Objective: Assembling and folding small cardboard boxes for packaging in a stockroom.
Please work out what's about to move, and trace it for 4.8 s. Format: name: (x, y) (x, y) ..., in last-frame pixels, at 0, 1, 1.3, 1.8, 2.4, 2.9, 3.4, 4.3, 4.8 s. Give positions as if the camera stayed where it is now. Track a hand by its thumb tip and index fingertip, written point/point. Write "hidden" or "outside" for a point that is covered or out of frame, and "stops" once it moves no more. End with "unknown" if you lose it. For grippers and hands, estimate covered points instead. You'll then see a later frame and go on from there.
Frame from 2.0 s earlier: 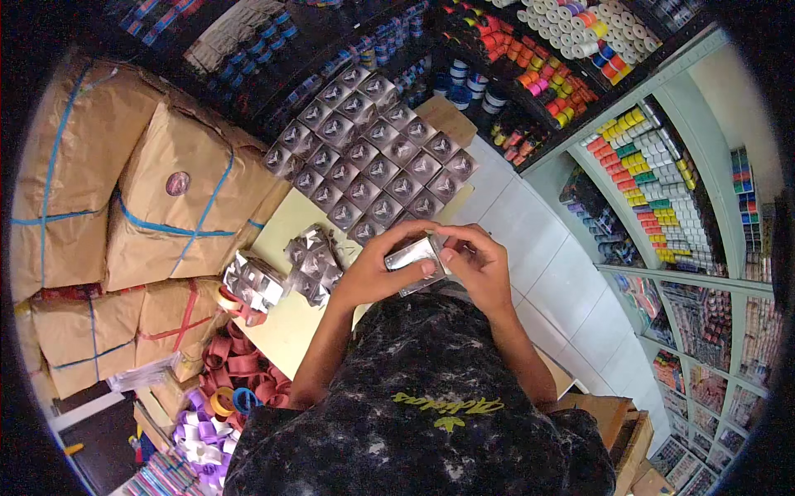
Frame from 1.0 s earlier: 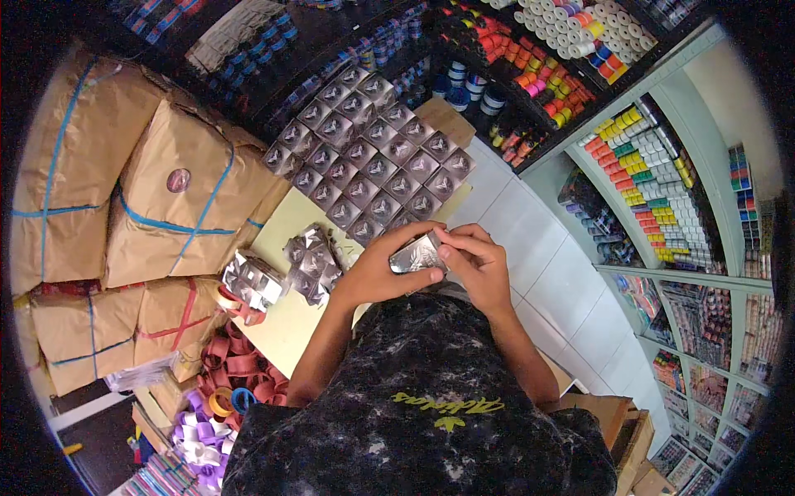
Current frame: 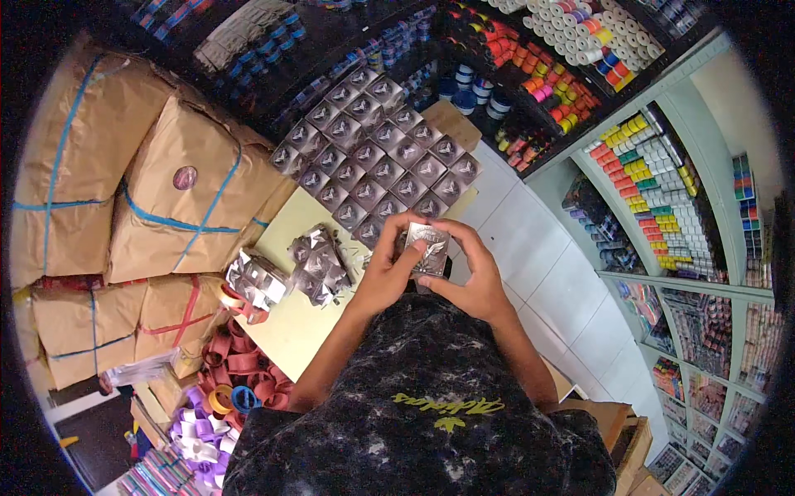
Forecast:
folded silver printed box: (427, 249) (385, 217) (378, 206) (330, 178) (324, 153) stops
left hand: (422, 244)/(421, 220) (392, 241)/(354, 189) (389, 235)/(354, 190) (343, 192)/(314, 178) (339, 172)/(310, 161) (338, 170)/(312, 163) (338, 170)/(316, 166) (313, 220)/(292, 221) (310, 281)/(299, 283)
right hand: (427, 279)/(439, 224) (408, 251)/(404, 192) (403, 232)/(394, 184) (376, 162)/(362, 142) (360, 140)/(342, 126) (360, 139)/(344, 126) (361, 135)/(344, 125) (367, 141)/(356, 127) (367, 152)/(362, 143)

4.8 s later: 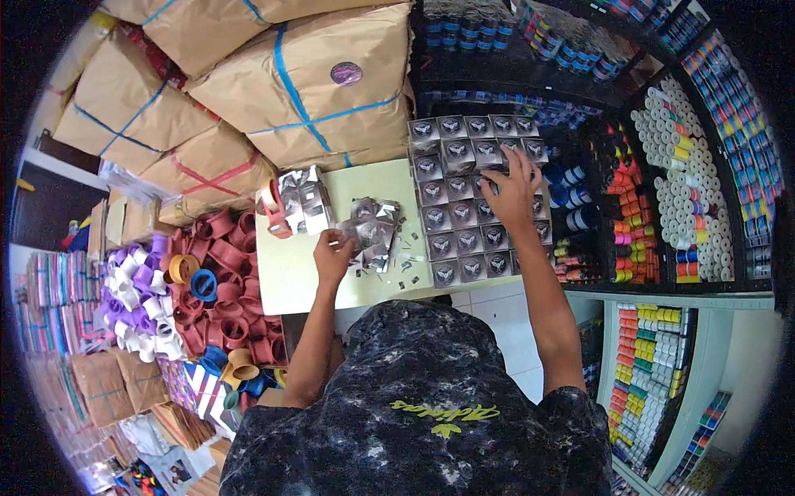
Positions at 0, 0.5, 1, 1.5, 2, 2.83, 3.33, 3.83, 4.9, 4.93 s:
silver box blank with white flaps: (370, 232) (366, 233) (363, 234) (414, 222) (456, 234) (501, 244) (512, 242) (524, 243) (520, 276) (520, 276)
left hand: (351, 240)/(339, 234) (359, 248)/(334, 233) (346, 236)/(340, 231) (388, 223)/(389, 214) (435, 221)/(446, 185) (480, 221)/(470, 197) (494, 230)/(477, 198) (508, 246)/(499, 216) (509, 284)/(510, 270) (508, 284)/(510, 268)
right hand: (486, 184)/(487, 174) (485, 189)/(484, 173) (474, 199)/(475, 191) (447, 236)/(452, 210) (475, 257)/(482, 249) (480, 303)/(501, 272) (482, 308)/(502, 278) (492, 304)/(490, 290) (518, 296)/(523, 286) (520, 296)/(526, 284)

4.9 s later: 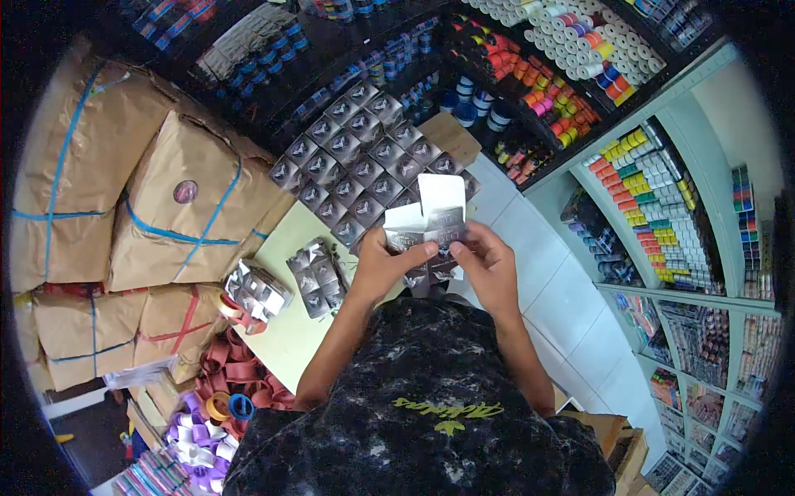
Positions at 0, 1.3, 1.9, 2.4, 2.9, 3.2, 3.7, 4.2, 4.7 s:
silver box blank with white flaps: (429, 236) (411, 246) (423, 254) (418, 254) (432, 264) (443, 269) (460, 271) (447, 270) (449, 273)
left hand: (432, 246)/(426, 228) (416, 242)/(421, 214) (398, 243)/(430, 221) (408, 237)/(392, 213) (421, 238)/(413, 224) (429, 242)/(432, 233) (416, 249)/(438, 214) (418, 228)/(430, 214) (440, 235)/(447, 224)
right hand: (453, 246)/(453, 231) (449, 261)/(461, 247) (459, 267)/(458, 253) (460, 296)/(448, 281) (461, 284)/(469, 263) (475, 281)/(477, 260) (479, 287)/(487, 266) (481, 290)/(495, 260) (485, 280)/(500, 267)

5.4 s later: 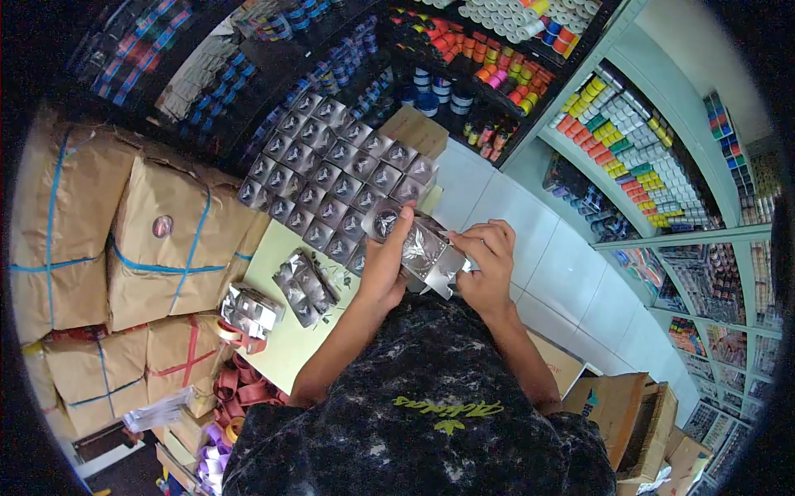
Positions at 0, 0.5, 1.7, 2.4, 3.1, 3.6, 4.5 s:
left hand: (407, 212)/(415, 206) (404, 209)/(414, 199) (399, 203)/(409, 212) (395, 204)/(413, 220) (374, 235)/(372, 201) (418, 282)/(421, 217) (406, 261)/(386, 202)
right hand: (460, 252)/(454, 237) (462, 249)/(459, 235) (441, 239)/(455, 225) (432, 253)/(437, 225) (455, 225)/(455, 217) (439, 238)/(444, 218) (446, 232)/(448, 217)

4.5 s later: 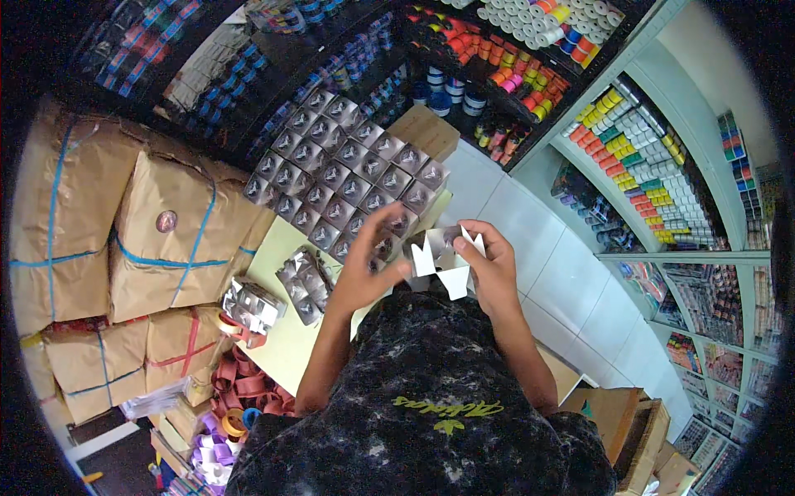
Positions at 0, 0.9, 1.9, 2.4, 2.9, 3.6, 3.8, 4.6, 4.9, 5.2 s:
silver box blank with white flaps: (437, 257) (424, 246) (425, 229) (431, 225) (427, 231) (407, 245) (406, 250) (418, 261) stops
left hand: (412, 271)/(395, 209) (389, 231)/(408, 225) (396, 222)/(418, 212) (404, 223)/(427, 206) (404, 231)/(420, 215) (380, 241)/(409, 228) (377, 244)/(410, 230) (391, 256)/(414, 240) (392, 258)/(416, 239) (395, 269)/(414, 241)
right hand: (454, 243)/(457, 226) (451, 231)/(452, 213) (443, 217)/(447, 198) (445, 212)/(454, 194) (445, 217)/(456, 207) (437, 247)/(435, 222) (436, 258)/(432, 238) (450, 271)/(443, 253) (447, 272)/(441, 259) (441, 276)/(447, 239)

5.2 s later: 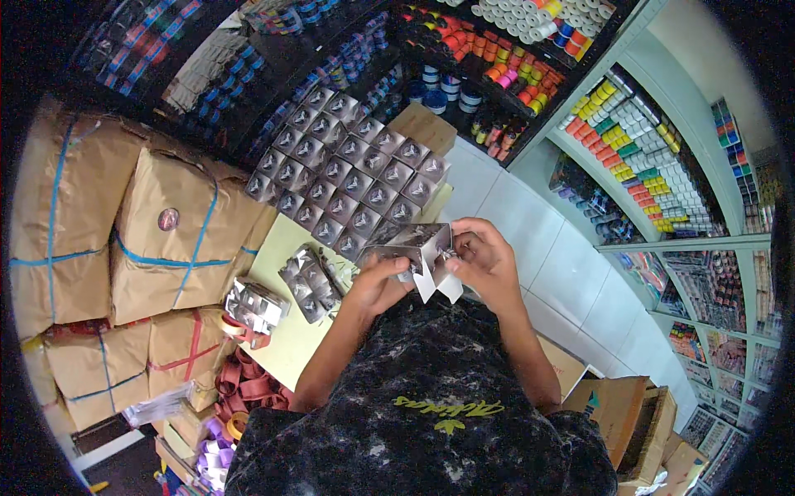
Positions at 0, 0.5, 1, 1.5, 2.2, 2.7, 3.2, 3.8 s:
silver box blank with white flaps: (424, 254) (424, 255) (430, 257) (435, 256) (435, 257) (432, 250) (420, 228) (410, 224)
left hand: (401, 260)/(418, 232) (403, 261)/(418, 234) (411, 265)/(431, 240) (417, 261)/(434, 237) (414, 264)/(434, 239) (414, 257)/(433, 234) (408, 236)/(419, 220) (403, 237)/(412, 223)
right hand: (448, 264)/(452, 227) (447, 267)/(455, 230) (449, 267)/(456, 234) (458, 262)/(463, 234) (456, 262)/(464, 232) (456, 252)/(462, 224) (442, 262)/(453, 230) (453, 235)/(449, 223)

